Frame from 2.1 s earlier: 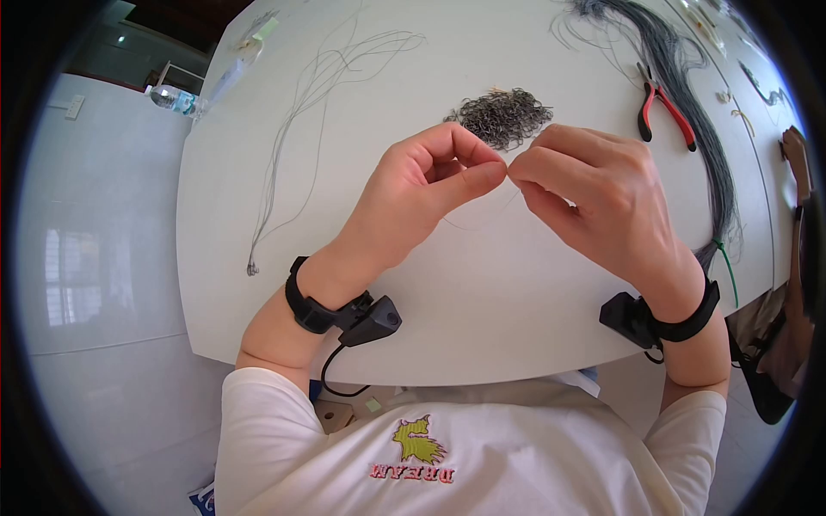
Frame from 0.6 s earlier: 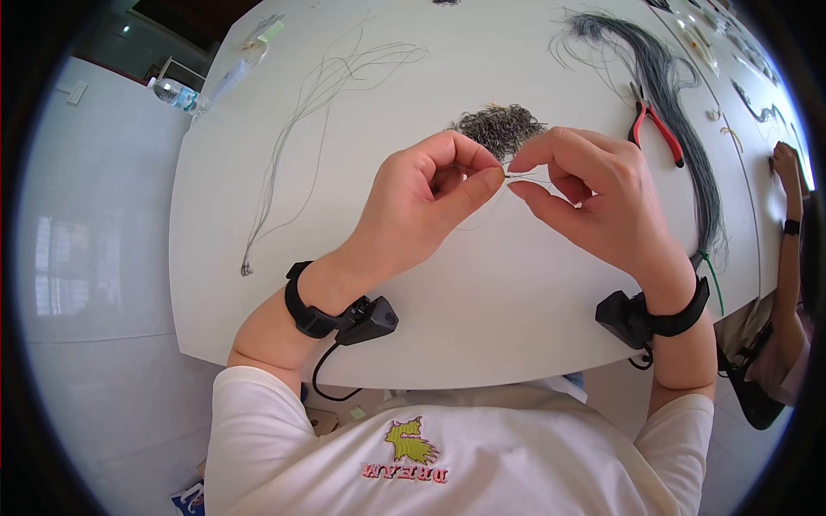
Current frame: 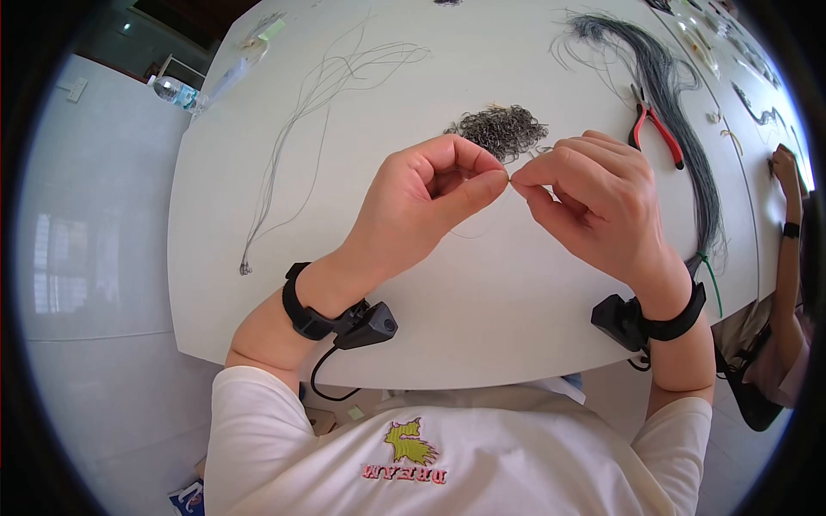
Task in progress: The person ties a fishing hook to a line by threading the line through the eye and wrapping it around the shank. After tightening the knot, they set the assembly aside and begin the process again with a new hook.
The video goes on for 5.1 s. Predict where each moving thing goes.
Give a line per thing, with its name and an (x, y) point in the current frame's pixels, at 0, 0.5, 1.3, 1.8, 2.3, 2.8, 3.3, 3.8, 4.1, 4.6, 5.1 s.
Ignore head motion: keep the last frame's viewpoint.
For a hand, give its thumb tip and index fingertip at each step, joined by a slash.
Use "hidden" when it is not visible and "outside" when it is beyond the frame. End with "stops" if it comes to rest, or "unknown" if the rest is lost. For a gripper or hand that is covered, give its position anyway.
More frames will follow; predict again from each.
small metal fishing hook: (507, 178) (506, 178) (500, 167) (503, 169) (506, 172) (503, 170) (502, 171) (506, 177) (505, 180) (497, 163) (492, 164)
thin gray fishing line strand: (514, 181) (511, 182) (533, 168) (515, 176) (516, 177) (514, 174) (526, 171) (511, 180) (509, 183) (521, 162) (501, 167)
left hand: (496, 182)/(492, 182) (495, 184)/(491, 181) (488, 173)/(482, 169) (488, 175)/(481, 173) (489, 179)/(482, 174) (489, 177)/(482, 173) (488, 177)/(483, 174) (492, 183)/(485, 180) (491, 187)/(485, 184) (486, 171)/(480, 169) (480, 168)/(468, 165)
right hand: (534, 186)/(543, 187) (532, 182)/(540, 184) (550, 161)/(554, 131) (532, 181)/(538, 180) (536, 188)/(543, 189) (539, 183)/(545, 182) (530, 193)/(527, 148) (527, 181)/(530, 178) (527, 182)/(529, 181) (548, 166)/(541, 144) (511, 166)/(517, 173)

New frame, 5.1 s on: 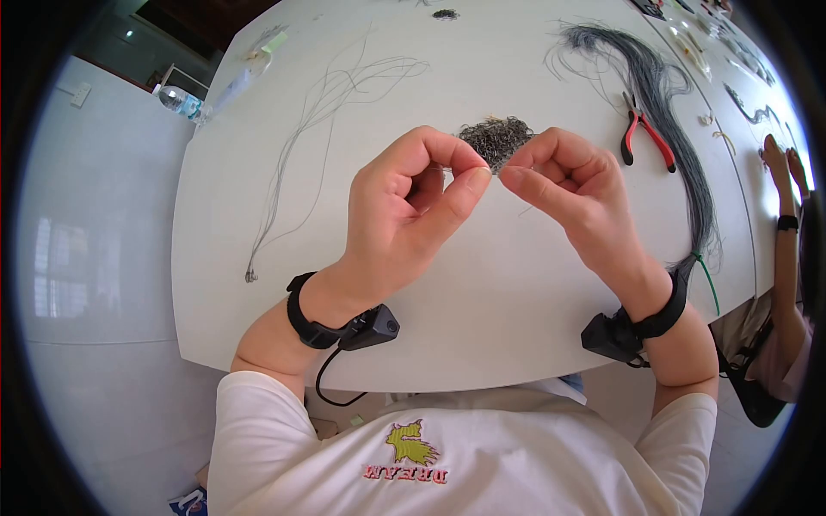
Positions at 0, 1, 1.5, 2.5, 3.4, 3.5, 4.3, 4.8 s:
small metal fishing hook: (490, 174) (503, 197) (489, 174) (507, 200) (490, 174) (487, 168) (508, 198) (490, 170)
thin gray fishing line strand: (498, 177) (506, 184) (485, 191) (507, 189) (487, 187) (484, 188) (509, 182) (482, 191)
left hand: (479, 178)/(469, 175) (483, 197)/(480, 193) (473, 181)/(466, 178) (483, 200)/(485, 195) (469, 177)/(469, 177) (467, 174)/(464, 174) (485, 197)/(489, 192) (469, 175)/(471, 175)
right hand: (508, 175)/(513, 181) (526, 177)/(529, 171) (496, 210)/(509, 209) (521, 180)/(523, 175) (497, 202)/(505, 204) (497, 212)/(504, 209) (520, 165)/(524, 159) (499, 215)/(501, 211)

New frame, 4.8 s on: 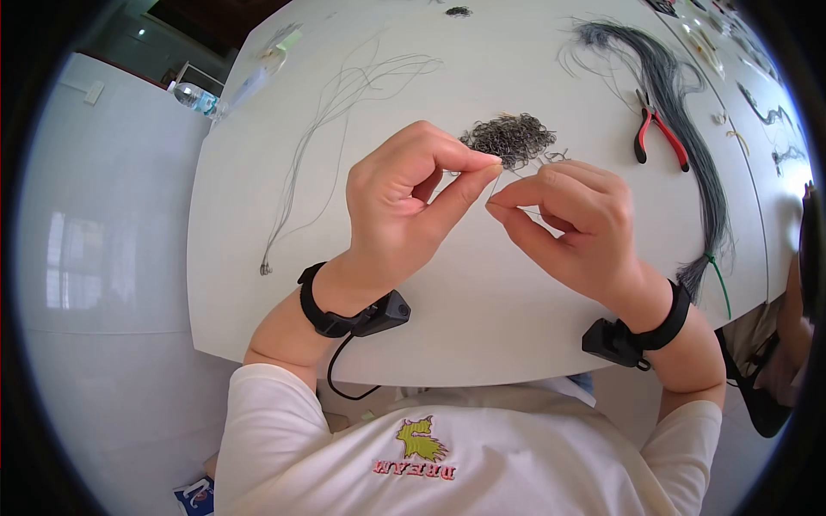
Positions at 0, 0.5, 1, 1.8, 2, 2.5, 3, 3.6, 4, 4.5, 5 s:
small metal fishing hook: (502, 165) (521, 195) (504, 166) (519, 192) (511, 176) (515, 181) (525, 193) (512, 171) (524, 189) (518, 183) (514, 174)
thin gray fishing line strand: (494, 186) (522, 180) (498, 185) (517, 180) (508, 185) (518, 185) (522, 181) (507, 189) (526, 181) (523, 190) (505, 191)
left hand: (482, 171)/(483, 170) (497, 194)/(503, 188) (489, 174)/(489, 174) (499, 195)/(503, 190) (496, 183)/(496, 180) (493, 183)/(502, 179) (503, 197)/(506, 192) (494, 179)/(498, 173) (503, 190)/(510, 186) (496, 190)/(498, 184) (494, 181)/(498, 176)
right hand: (511, 210)/(512, 206) (538, 167)/(543, 161) (513, 205)/(514, 200) (531, 173)/(532, 169) (516, 190)/(517, 188) (539, 188)/(541, 191) (533, 172)/(535, 169) (526, 207)/(529, 203) (545, 178)/(551, 174) (519, 184)/(521, 186) (525, 206)/(531, 206)

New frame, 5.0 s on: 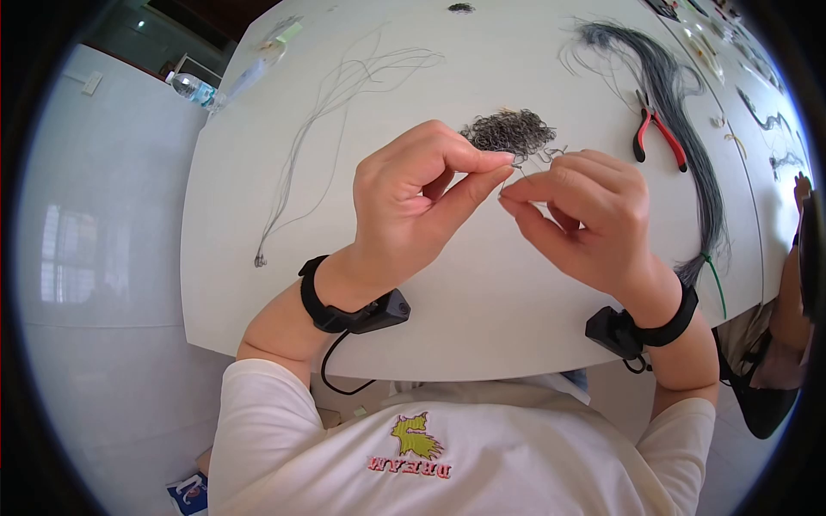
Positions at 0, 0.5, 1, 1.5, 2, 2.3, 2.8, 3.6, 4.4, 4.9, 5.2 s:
small metal fishing hook: (514, 165) (527, 186) (530, 195) (528, 195) (417, 80) (366, 61) (381, 70) (511, 161) (517, 166) (520, 171) (522, 171)
thin gray fishing line strand: (505, 182) (532, 173) (530, 176) (537, 207) (459, 132) (453, 107) (473, 120) (513, 174) (530, 180) stops
left hand: (494, 172)/(498, 167) (503, 188)/(509, 181) (506, 200)/(507, 192) (508, 198)/(510, 192) (415, 90)/(433, 106) (351, 68)/(372, 73) (358, 77)/(378, 78) (489, 158)/(509, 161) (500, 169)/(501, 157) (505, 173)/(504, 161) (508, 173)/(504, 162)
right hand: (524, 198)/(531, 198) (555, 164)/(558, 162) (543, 160)/(550, 156) (517, 175)/(517, 184) (516, 200)/(521, 203) (554, 187)/(564, 185) (567, 194)/(577, 180) (522, 186)/(533, 185) (534, 185)/(547, 175) (536, 187)/(558, 193) (539, 190)/(562, 196)

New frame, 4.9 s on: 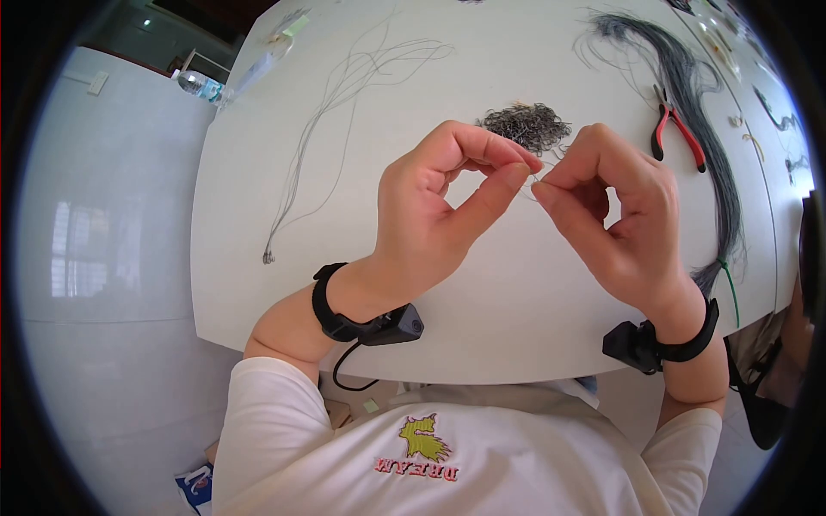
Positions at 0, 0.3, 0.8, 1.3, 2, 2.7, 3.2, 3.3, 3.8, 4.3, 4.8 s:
small metal fishing hook: (530, 170) (532, 171) (492, 125) (497, 131) (520, 160) (495, 144) (492, 143) (492, 144) (496, 149) (519, 182) (519, 175)
thin gray fishing line strand: (536, 181) (538, 183) (594, 110) (616, 107) (533, 175) (538, 185) (569, 188) (573, 189) (575, 180) (535, 181) (526, 178)
left hand: (515, 173)/(513, 160) (517, 173)/(513, 161) (479, 128)/(491, 128) (489, 133)/(497, 134) (510, 166)/(505, 155) (486, 148)/(480, 136) (481, 146)/(471, 137) (477, 148)/(470, 138) (483, 150)/(477, 142) (489, 175)/(492, 169) (504, 177)/(499, 168)
right hand: (548, 189)/(570, 196) (550, 192)/(575, 200) (758, 110)/(750, 96) unknown

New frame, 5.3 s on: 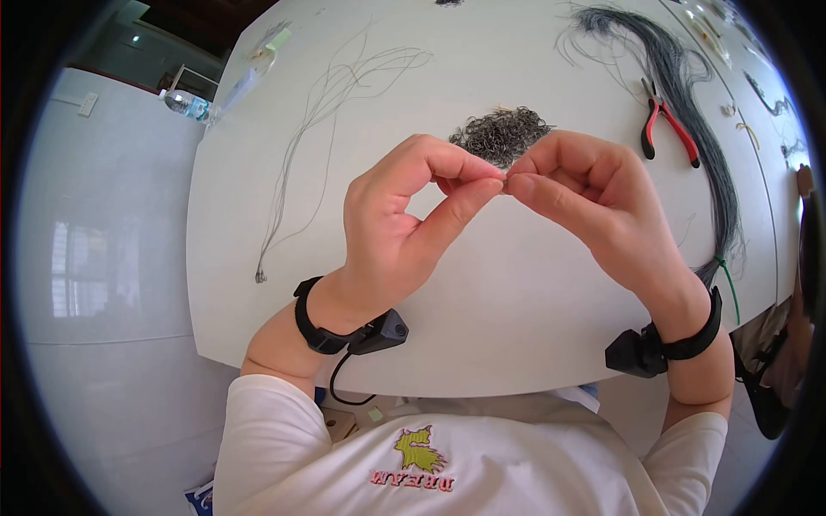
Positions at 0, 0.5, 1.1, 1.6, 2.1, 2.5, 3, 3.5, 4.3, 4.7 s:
thin gray fishing line strand: (510, 184) (536, 206) (534, 211) (537, 214) (539, 215) (509, 186) (507, 197) (536, 218) (551, 204) (514, 192)
left hand: (485, 187)/(482, 178) (485, 183)/(482, 168) (484, 185)/(478, 182) (478, 186)/(476, 183) (480, 189)/(481, 182) (476, 193)/(481, 184) (472, 193)/(482, 192) (475, 194)/(480, 193) (472, 197)/(470, 203) (474, 198)/(470, 203)
right hand: (520, 182)/(518, 192) (526, 173)/(519, 185) (520, 182)/(515, 189) (525, 182)/(517, 188) (522, 181)/(521, 190) (521, 183)/(523, 193) (516, 192)/(526, 206) (520, 182)/(520, 197) (528, 198)/(528, 189) (527, 199)/(532, 197)

